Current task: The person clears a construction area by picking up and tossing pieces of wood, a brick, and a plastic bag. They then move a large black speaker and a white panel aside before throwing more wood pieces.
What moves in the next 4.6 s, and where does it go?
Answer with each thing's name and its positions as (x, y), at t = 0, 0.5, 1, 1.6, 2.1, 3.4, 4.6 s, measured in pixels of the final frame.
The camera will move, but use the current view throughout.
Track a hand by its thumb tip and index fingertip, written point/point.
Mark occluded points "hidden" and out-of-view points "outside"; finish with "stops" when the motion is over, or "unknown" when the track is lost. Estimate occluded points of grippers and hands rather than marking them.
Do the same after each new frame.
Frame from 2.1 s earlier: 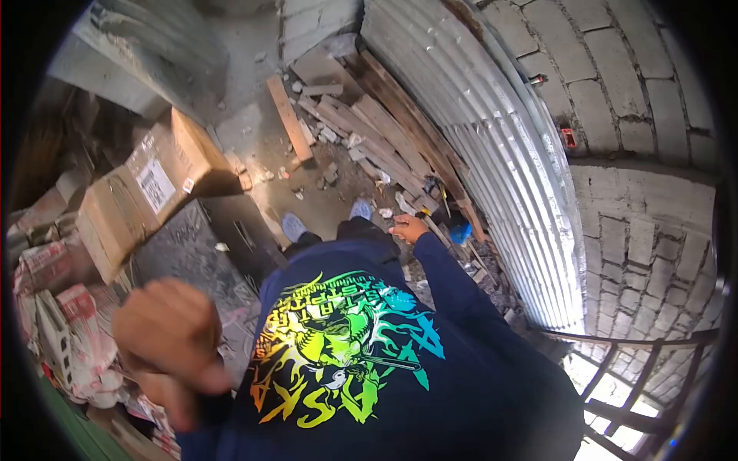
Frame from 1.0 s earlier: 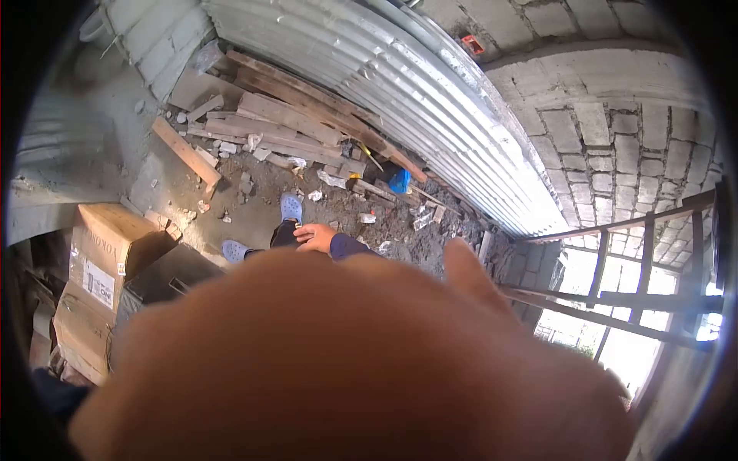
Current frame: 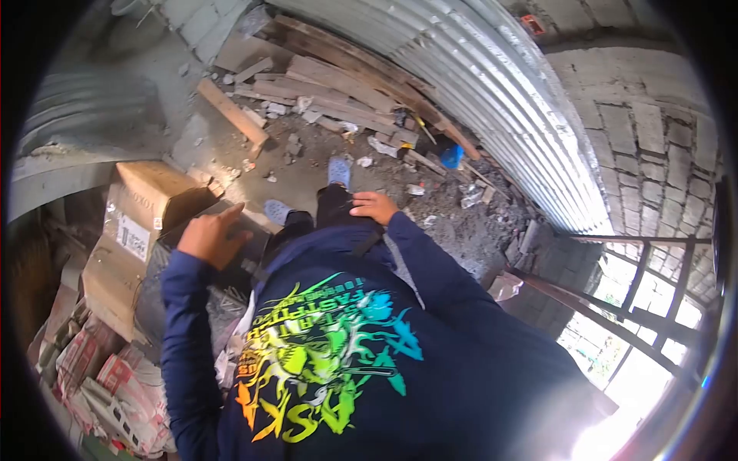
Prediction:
light orange flat plank: (232, 112) (232, 112) (232, 112) (232, 112) (234, 128) (248, 123) (167, 140)
small square plywood piece: hidden hidden hidden (249, 120) (249, 120) (265, 149) (266, 165)
short wide grey-brown board: (343, 85) (343, 85) (343, 85) (343, 85) (343, 85) (343, 85) (339, 58)
left hand: (246, 236)/(239, 205) (243, 239)/(235, 234) (280, 160)/(276, 160) (269, 157)/(269, 159) (255, 159)/(260, 159) (266, 152)/(271, 156) (256, 185)/(247, 192)
right hand: (355, 211)/(354, 197) (395, 188)/(396, 190) (365, 127)/(366, 130) (260, 139)/(268, 128) (269, 159)/(269, 161) (277, 134)/(281, 135) (320, 79)/(322, 44)

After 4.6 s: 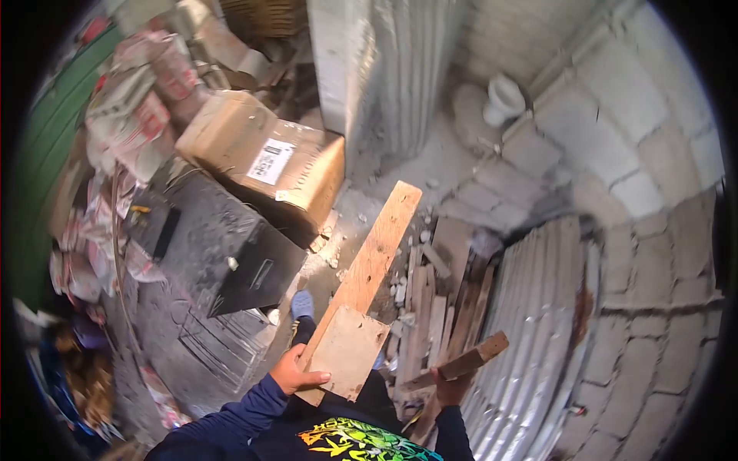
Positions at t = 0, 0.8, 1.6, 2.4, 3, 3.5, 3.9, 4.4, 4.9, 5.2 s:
light orange flat plank: (364, 274) (83, 159) (124, 133) outside hidden hidden hidden hidden hidden hidden
small square plywood piece: (347, 352) (151, 260) (175, 229) outside hidden hidden hidden hidden hidden hidden
long thick brown timber: (471, 336) (471, 336) (471, 336) (471, 336) (471, 336) (471, 336) (471, 336) (471, 336) (467, 341) (447, 342)
left hand: (329, 376)/(321, 353) (89, 296)/(95, 268) (113, 252)/(122, 230) outside (286, 288)/(317, 256) (309, 304)/(316, 293) (332, 358)/(334, 352) (365, 356)/(364, 352) (412, 347)/(410, 341) (436, 333)/(430, 336)

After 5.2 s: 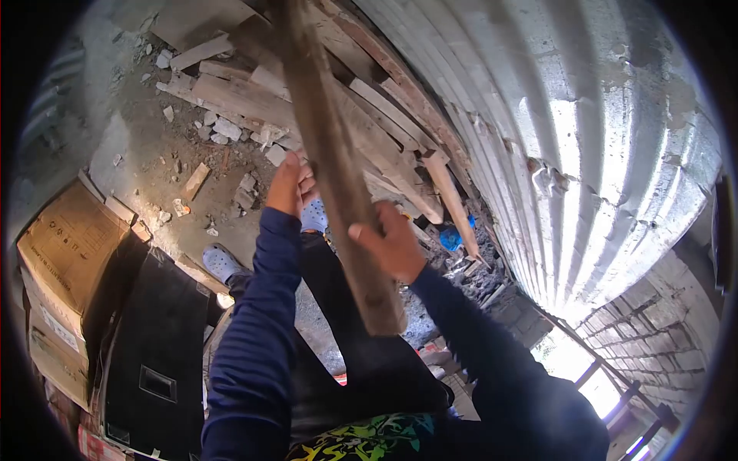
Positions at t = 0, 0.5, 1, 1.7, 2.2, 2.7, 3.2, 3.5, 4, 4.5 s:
long thick brown timber: (326, 144) (224, 254) (121, 307) hidden outside outside outside outside hidden hidden
wide weathered brown plank: (357, 133) (316, 139) (294, 117) hidden hidden hidden hidden hidden hidden hidden
left hand: (290, 156)/(300, 155) (210, 240)/(224, 235) (169, 358)/(171, 322) outside outside unknown
right hand: (355, 231)/(369, 220) (363, 171)/(380, 146) (345, 181)/(358, 148) unknown

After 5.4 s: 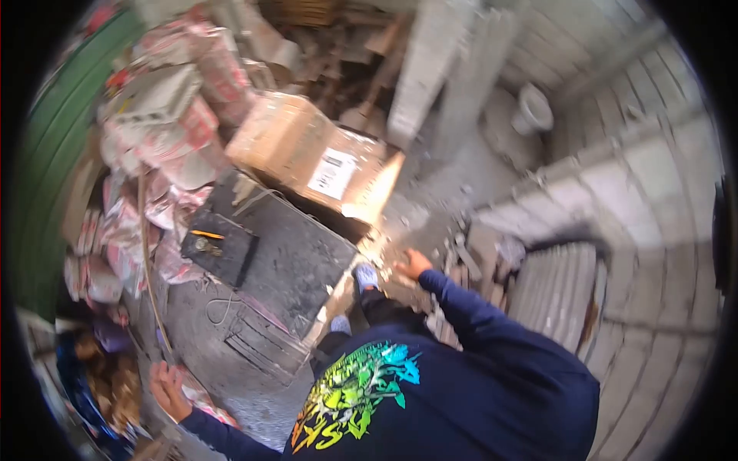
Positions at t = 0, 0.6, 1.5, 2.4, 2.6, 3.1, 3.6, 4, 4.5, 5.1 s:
long pale double-layer plank: hidden (486, 384) (464, 326) (463, 333) (460, 338) (426, 322) (404, 314) (441, 324) (393, 427) outside
short pale wood block: hidden hidden hidden hidden hidden (478, 326) (471, 307) (474, 331) (490, 379) (403, 409)
left hand: (162, 376)/(156, 364) (385, 369)/(396, 346) (399, 370)/(397, 367) (412, 354)/(408, 349) (429, 347)/(423, 338) (425, 324)/(418, 318) (409, 349)/(398, 332) (397, 380)/(384, 359) outside/(332, 426) outside/(245, 455)
right hand: (394, 266)/(403, 249) (404, 430)/(416, 429) (451, 340)/(459, 337) (442, 351)/(452, 348) (443, 350)/(448, 346) (443, 334)/(450, 332) (465, 316)/(484, 309) (464, 346)/(487, 333) (480, 394)/(514, 373) (385, 409)/(482, 411)

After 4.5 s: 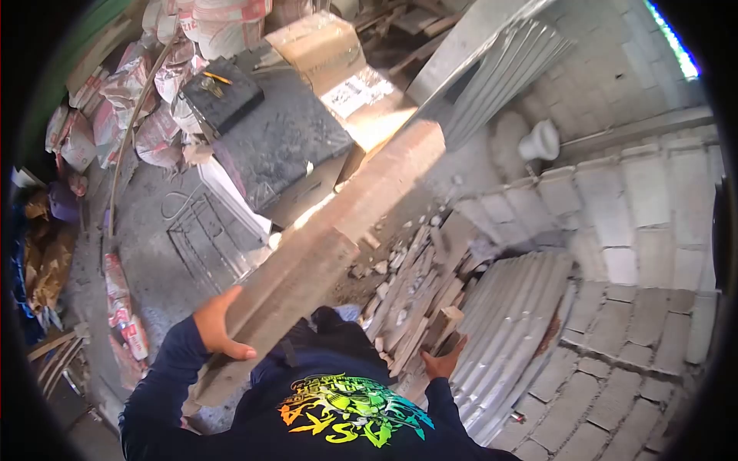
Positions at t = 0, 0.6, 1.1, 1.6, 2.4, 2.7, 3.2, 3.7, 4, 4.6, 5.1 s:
long pale double-layer plank: (323, 248) (58, 209) hidden hidden (209, 111) (250, 69) outside hidden hidden hidden hidden
short pale wood block: (442, 331) (386, 42) hidden hidden hidden hidden hidden hidden hidden hidden hidden
left hand: (252, 355)/(238, 291) (128, 344)/(120, 294) (129, 306)/(127, 272) (114, 282)/(117, 248) (71, 213)/(73, 140) unknown
right hand: (424, 352)/(469, 336) (345, 109)/(482, 7) unknown

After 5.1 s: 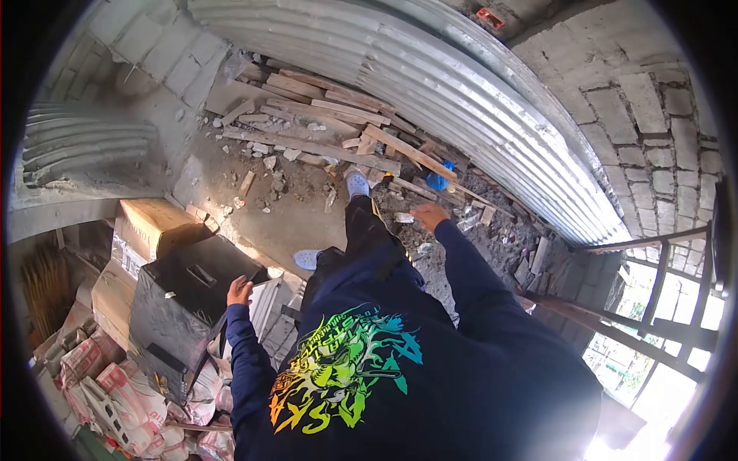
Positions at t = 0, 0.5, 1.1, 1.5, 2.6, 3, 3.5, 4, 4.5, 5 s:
pair of tan wooden planks: hidden (343, 99) (328, 106) (332, 105) (277, 142) (196, 159) (182, 428) outside outside (106, 455)
reddish-brown wood strip with darker board: hidden (351, 95) (351, 95) (351, 95) (331, 89) (344, 115) (312, 126) (102, 287) (47, 299) hidden
left hand: (250, 282)/(244, 275) (283, 237)/(279, 237) (339, 178)/(336, 177) (335, 176)/(331, 175) (295, 166)/(296, 170) (246, 187)/(244, 191) (219, 426)/(212, 423) outside outside outside
right hand: (413, 214)/(416, 215) (394, 159)/(400, 150) (342, 120)/(341, 101) (346, 122)/(348, 108) (340, 100)/(342, 88) (380, 140)/(381, 115) (361, 148)/(351, 117) (128, 286)/(112, 258) (36, 299)/(41, 284) (85, 390)/(91, 394)

